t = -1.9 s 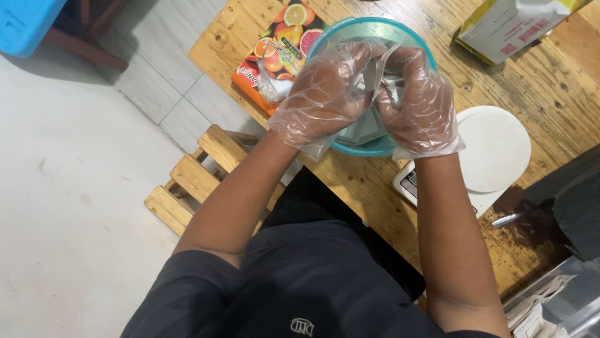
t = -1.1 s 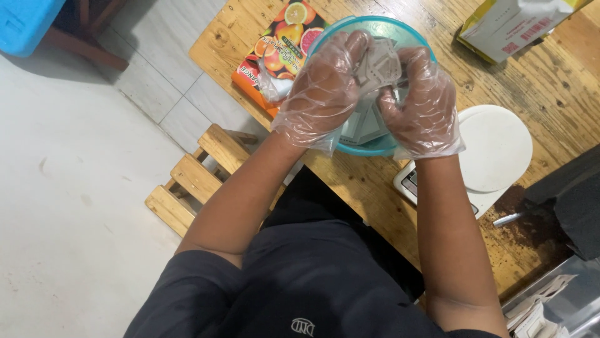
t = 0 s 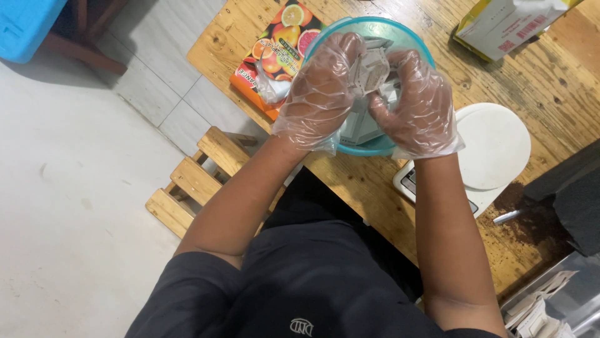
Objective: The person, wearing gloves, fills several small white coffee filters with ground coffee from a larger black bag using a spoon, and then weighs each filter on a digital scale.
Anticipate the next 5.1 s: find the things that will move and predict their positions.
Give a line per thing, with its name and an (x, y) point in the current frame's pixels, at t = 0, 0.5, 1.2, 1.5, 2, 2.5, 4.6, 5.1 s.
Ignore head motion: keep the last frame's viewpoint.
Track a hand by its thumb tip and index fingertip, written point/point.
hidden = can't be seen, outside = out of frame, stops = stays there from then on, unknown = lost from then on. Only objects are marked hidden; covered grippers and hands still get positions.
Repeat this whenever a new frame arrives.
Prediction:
left hand: (353, 74)/(352, 49) (356, 67)/(354, 48) (345, 71)/(357, 43) (346, 75)/(342, 60) (334, 70)/(325, 66) (331, 68)/(331, 62) (342, 62)/(346, 52) (341, 47)/(333, 41)
right hand: (377, 91)/(390, 63) (386, 81)/(398, 65) (375, 93)/(389, 60) (378, 89)/(395, 62) (382, 87)/(396, 67) (373, 88)/(392, 60) (383, 92)/(393, 74) (376, 90)/(393, 73)

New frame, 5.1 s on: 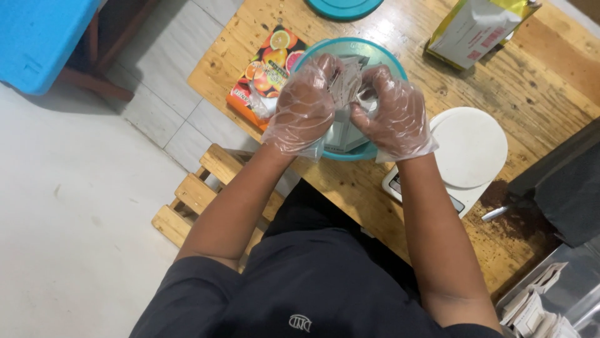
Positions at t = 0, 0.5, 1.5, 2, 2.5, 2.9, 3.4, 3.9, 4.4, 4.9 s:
white paper coffee filter bag: (346, 83) (347, 83) (346, 82) (380, 86) (513, 142) (547, 192) (502, 231) (498, 234) (496, 219) (492, 221)
left hand: (319, 65)/(312, 60) (320, 64)/(319, 57) (331, 71)/(338, 59) (362, 79)/(374, 60) (488, 134)/(513, 121) (529, 191)/(556, 178) (495, 218)/(508, 221) (485, 222)/(493, 220) (482, 213)/(494, 209) (476, 207)/(485, 205)
right hand: (353, 101)/(365, 84) (349, 100)/(364, 87) (355, 98)/(365, 86) (396, 101)/(405, 78) (518, 161)/(541, 141) (538, 202)/(565, 190) (496, 237)/(520, 226) (487, 241)/(519, 232) (506, 218)/(510, 228) (502, 213)/(503, 219)

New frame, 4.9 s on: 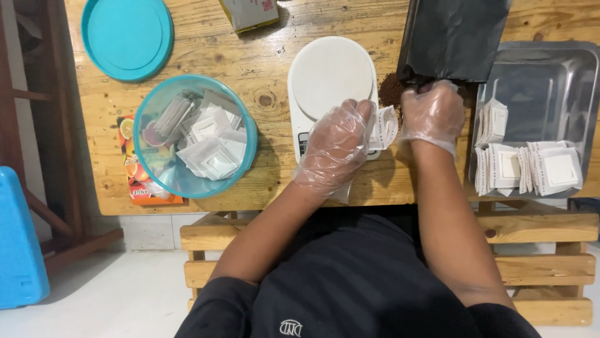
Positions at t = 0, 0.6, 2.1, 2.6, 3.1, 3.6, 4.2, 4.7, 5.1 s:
white paper coffee filter bag: (383, 128) (392, 129) (399, 119) (402, 97) (406, 78) (425, 77) (422, 84) (394, 75) (395, 79)
metal spoon: (416, 87) hidden (422, 90) (433, 107) (448, 101) (443, 105) (430, 98) (494, 111) (469, 97)
left hand: (363, 127)/(367, 120) (371, 127)/(377, 122) (378, 101)/(383, 95) (386, 85)/(389, 74) (401, 59)/(396, 76) (383, 68)/(410, 54) (393, 74)/(407, 73) (370, 70)/(380, 50) (350, 71)/(371, 47)
right hand: (413, 100)/(419, 102) (426, 94)/(431, 97) (429, 101)/(426, 101) (451, 124)/(449, 129) (472, 125)/(467, 125) (462, 117)/(454, 117) (450, 96)/(441, 97) (539, 141)/(511, 129) (473, 122)/(462, 111)

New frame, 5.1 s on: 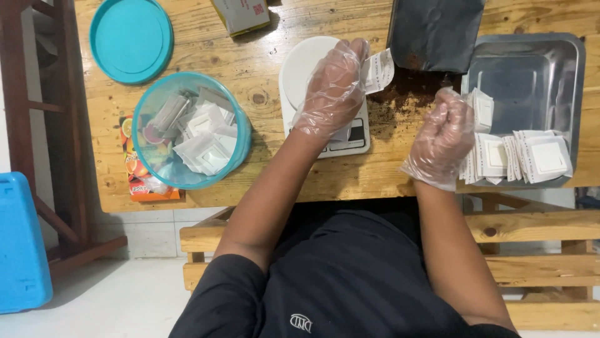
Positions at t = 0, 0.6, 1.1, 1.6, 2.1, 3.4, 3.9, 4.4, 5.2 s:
white paper coffee filter bag: (379, 71) (386, 68) (388, 63) (388, 65) (384, 72) (381, 75) (388, 69) (375, 64) (365, 87)
metal spoon: (447, 83) hidden hidden hidden (411, 82) (422, 97) (403, 92) (423, 107) (407, 87)
left hand: (335, 65)/(354, 42) (362, 70)/(370, 48) (361, 65)/(372, 42) (357, 67)/(370, 41) (357, 75)/(369, 46) (380, 40)/(375, 69) (379, 49)/(377, 55) (354, 58)/(360, 38) (368, 91)/(370, 81)
right hand: (449, 103)/(438, 94) (426, 88)/(429, 81) (439, 74)/(427, 84) (426, 79)/(417, 92) (417, 90)/(411, 82) (447, 118)/(433, 116) (428, 114)/(410, 103) (439, 131)/(434, 131) (409, 105)/(412, 89)

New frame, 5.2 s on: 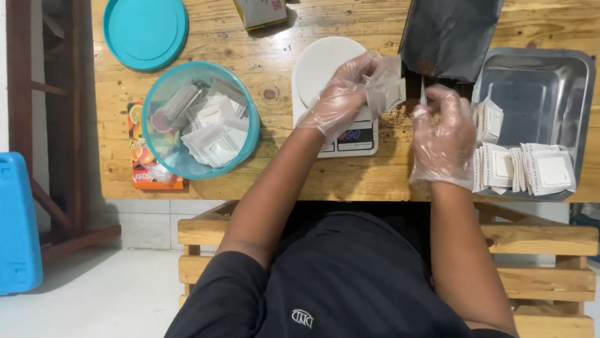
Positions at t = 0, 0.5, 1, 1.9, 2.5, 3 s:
white paper coffee filter bag: (385, 87) (398, 104) (360, 88) (334, 78) (325, 80) (325, 80)
left hand: (388, 91)/(391, 81) (402, 110)/(394, 108) (358, 102)/(360, 88) (316, 86)/(316, 86) (289, 100)/(284, 81) (296, 100)/(287, 80)
right hand: (425, 108)/(429, 93) (401, 104)/(411, 97) (368, 93)/(376, 90) (349, 75)/(353, 69) (370, 97)/(378, 73) (372, 97)/(377, 74)

